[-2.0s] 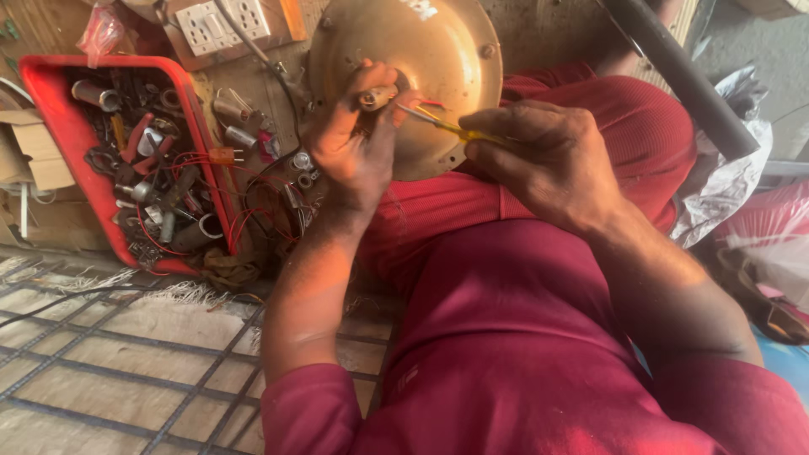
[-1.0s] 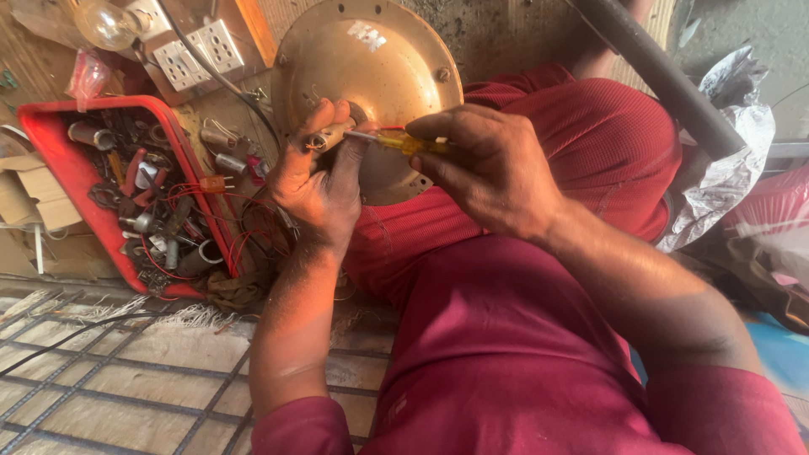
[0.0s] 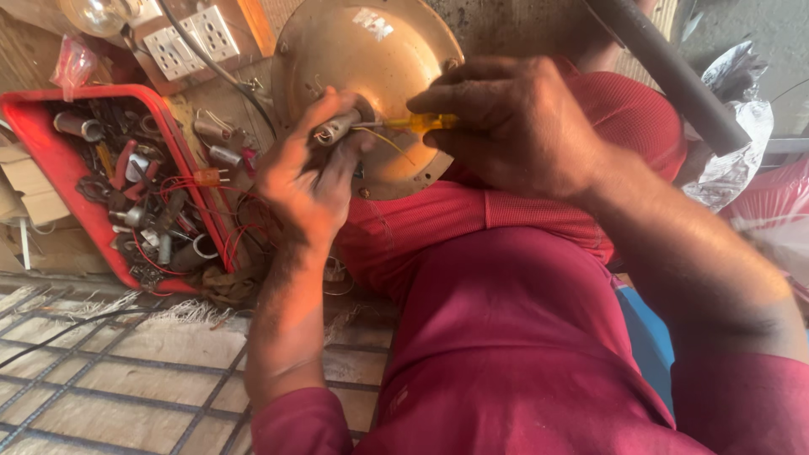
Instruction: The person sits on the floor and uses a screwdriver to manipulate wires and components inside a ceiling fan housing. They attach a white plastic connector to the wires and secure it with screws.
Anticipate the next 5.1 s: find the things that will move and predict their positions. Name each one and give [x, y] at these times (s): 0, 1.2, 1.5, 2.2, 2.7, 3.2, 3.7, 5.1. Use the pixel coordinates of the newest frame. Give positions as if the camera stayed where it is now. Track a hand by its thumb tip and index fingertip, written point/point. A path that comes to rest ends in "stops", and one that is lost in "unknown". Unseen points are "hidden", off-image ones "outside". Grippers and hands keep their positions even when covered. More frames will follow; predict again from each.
yellow-handled screwdriver: [415, 123] [405, 122] [392, 130] [405, 126] [399, 138] [396, 136] [392, 140] [338, 118]
left hand: [362, 130]/[333, 94] [354, 133]/[325, 113] [355, 135]/[327, 105] [357, 140]/[330, 109] [344, 141]/[329, 114] [337, 140]/[334, 112] [340, 126]/[336, 113] [307, 141]/[297, 126]
right hand: [430, 135]/[411, 95] [452, 145]/[430, 127] [440, 162]/[418, 135] [444, 136]/[432, 127] [422, 140]/[426, 151] [404, 150]/[405, 127] [406, 148]/[397, 121] [321, 138]/[323, 116]

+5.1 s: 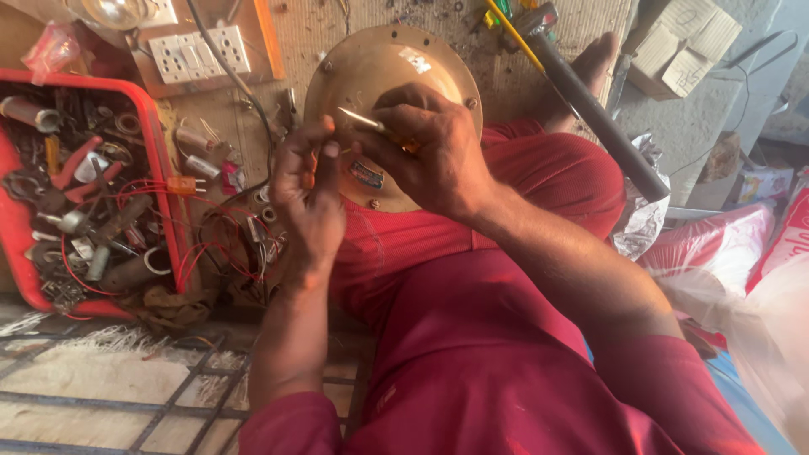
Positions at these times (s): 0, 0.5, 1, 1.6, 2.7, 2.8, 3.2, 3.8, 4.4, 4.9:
yellow-handled screwdriver: [383, 129] [396, 126] [407, 117] [406, 112] [420, 120] [419, 125] [422, 108] [524, 77] [597, 132] [485, 248]
white plastic connector: [270, 197] [270, 197] [270, 197] [270, 197] [270, 197] [270, 197] [270, 197] [270, 197] [224, 212] [416, 250]
small clear plastic bag: hidden hidden hidden hidden [269, 205] [269, 205] [269, 205] [269, 205] [217, 214] [416, 268]
golden ceiling fan motor housing: [393, 114] [396, 113] [392, 120] [396, 124] [396, 127] [395, 132] [395, 118] stops
left hand: [337, 144]/[334, 127] [317, 152]/[321, 152] [386, 156]/[387, 152] [393, 155]/[402, 157] [396, 146]/[408, 146] [395, 142]/[410, 144] [385, 201]/[394, 200] [260, 211]/[254, 210] [225, 222]/[219, 215] [402, 259]/[406, 248]
right hand: [362, 143]/[369, 123] [369, 150]/[374, 120] [375, 151]/[379, 133] [376, 142]/[381, 125] [381, 142]/[385, 134] [378, 138]/[384, 127] [379, 131]/[386, 115] [489, 81]/[489, 106] [541, 154]/[545, 156] [439, 264]/[432, 246]

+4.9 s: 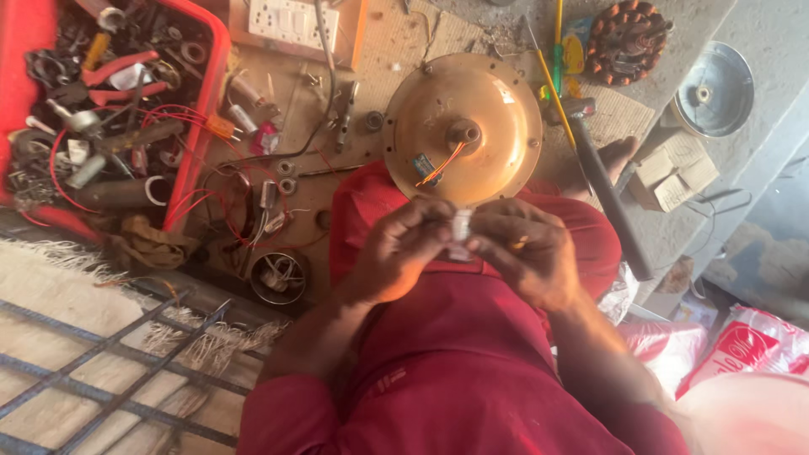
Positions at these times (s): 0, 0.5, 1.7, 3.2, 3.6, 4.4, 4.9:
yellow-handled screwdriver: [521, 243] [609, 248] [551, 236] [577, 220] [598, 223] [602, 214] [587, 231]
white plastic connector: [460, 227] [460, 238] [487, 263] [520, 236] [520, 239] [532, 245] [516, 251]
small clear plastic bag: [460, 240] [485, 237] [490, 267] [525, 229] [536, 231] [541, 230] [534, 250]
left hand: [443, 233]/[453, 222] [451, 226]/[461, 220] [473, 243]/[474, 245] [502, 246]/[506, 224] [494, 234]/[508, 223] [516, 256]/[524, 232] [516, 257]/[520, 226]
right hand: [473, 247]/[474, 228] [556, 256]/[548, 249] [517, 267]/[513, 245] [553, 223]/[541, 211] [554, 226]/[569, 220] [555, 208]/[569, 217] [528, 243]/[549, 239]

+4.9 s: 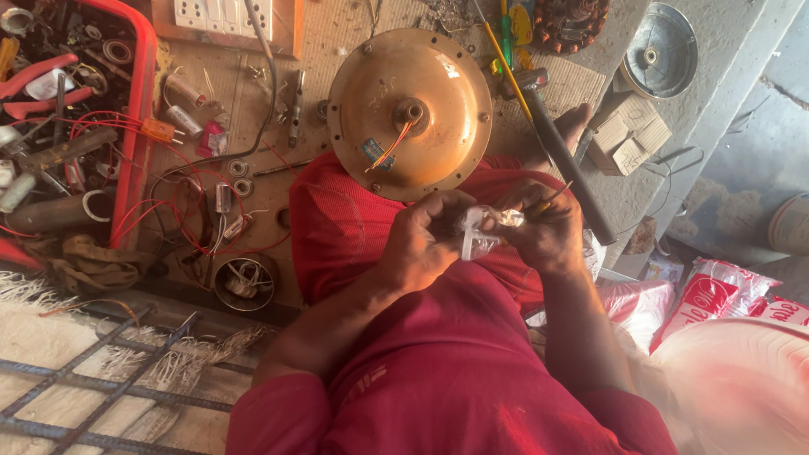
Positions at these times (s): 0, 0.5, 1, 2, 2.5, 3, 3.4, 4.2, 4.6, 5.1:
yellow-handled screwdriver: [544, 205] [597, 188] [546, 221] [572, 196] [535, 159] [473, 190] [483, 143] [474, 129] [480, 115] [476, 112]
white plastic connector: [475, 233] [461, 235] [459, 216] [543, 175] [486, 166] [433, 153] [424, 131] [426, 121] [434, 116] [432, 114]
small clear plastic bag: [493, 230] [526, 180] hidden hidden hidden hidden hidden hidden hidden hidden
golden ceiling fan motor housing: [410, 114] [410, 114] [410, 114] [421, 106] [419, 106] [389, 111] [398, 110] [401, 103] [402, 98] [399, 95]
left hand: [477, 239]/[477, 207] [445, 224]/[450, 219] [442, 211]/[441, 198] [434, 121]/[431, 96] [428, 119]/[428, 95] [428, 130]/[419, 105] [404, 151]/[388, 120] [211, 127]/[203, 118] [232, 112]/[214, 108] [247, 109]/[250, 111]
right hand: [488, 223]/[508, 217] [564, 167]/[573, 159] [494, 229]/[503, 206] [536, 200]/[564, 134] [489, 170]/[514, 145] [452, 159]/[449, 143] [448, 139]/[448, 113] [436, 134]/[440, 96] [444, 130]/[444, 95] [442, 125]/[443, 89]

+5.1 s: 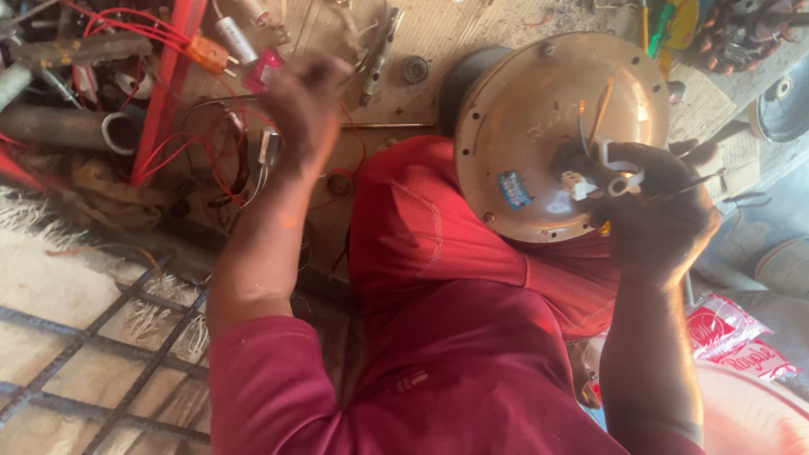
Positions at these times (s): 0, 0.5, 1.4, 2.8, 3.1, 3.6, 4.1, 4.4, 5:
yellow-handled screwdriver: [657, 198] [654, 201] [656, 204] [655, 284] [645, 259] [646, 229] [647, 217] [646, 211] [647, 206]
golden ceiling fan motor housing: [562, 136] [561, 141] [560, 142] [593, 157] [593, 157] [598, 165] [587, 159] [584, 157] [577, 156]
left hand: [335, 62]/[339, 66] [376, 104]/[367, 96] [317, 79]/[315, 50] [598, 270]/[616, 257] [605, 262]/[622, 249] [596, 208]/[603, 185] [575, 204]/[594, 189] stops
right hand: [600, 190]/[623, 153] [601, 193]/[629, 161] [602, 198]/[627, 164] [619, 269]/[606, 253] [613, 247]/[601, 233] [611, 213]/[610, 202] [600, 203]/[632, 184] [596, 205]/[632, 163] [602, 196]/[633, 170]

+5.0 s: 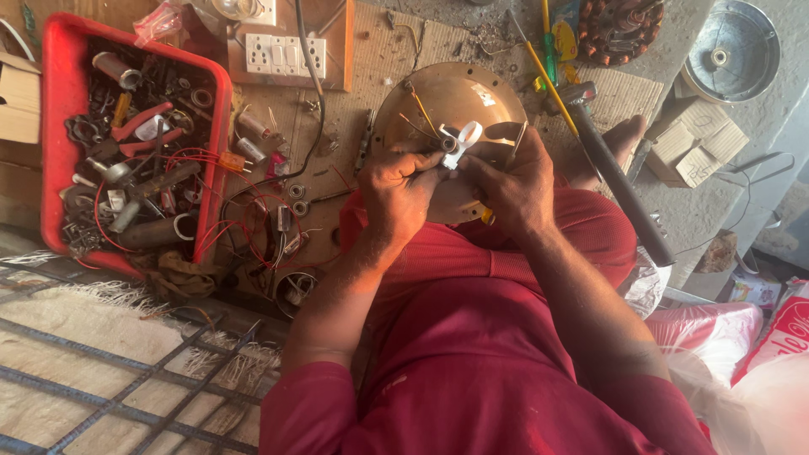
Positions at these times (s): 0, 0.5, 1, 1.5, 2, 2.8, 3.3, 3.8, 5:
yellow-handled screwdriver: [512, 157] [519, 151] [520, 145] [518, 136] [505, 143] [499, 151] [518, 136] [505, 125] [497, 175]
left hand: [446, 168]/[445, 154] [460, 166]/[443, 147] [451, 155]/[450, 128] [447, 150]/[452, 124] [457, 163]/[438, 144] [451, 165]/[443, 151] [456, 158]/[441, 140] [455, 155]/[444, 137] [466, 144]/[450, 119]
right hand: [466, 160]/[489, 133] [471, 155]/[484, 135] [469, 153]/[478, 139] [468, 152]/[475, 137] [466, 153]/[464, 143] [465, 154]/[461, 157] [476, 152]/[480, 127] [473, 139]/[472, 117] [505, 198]/[508, 176]

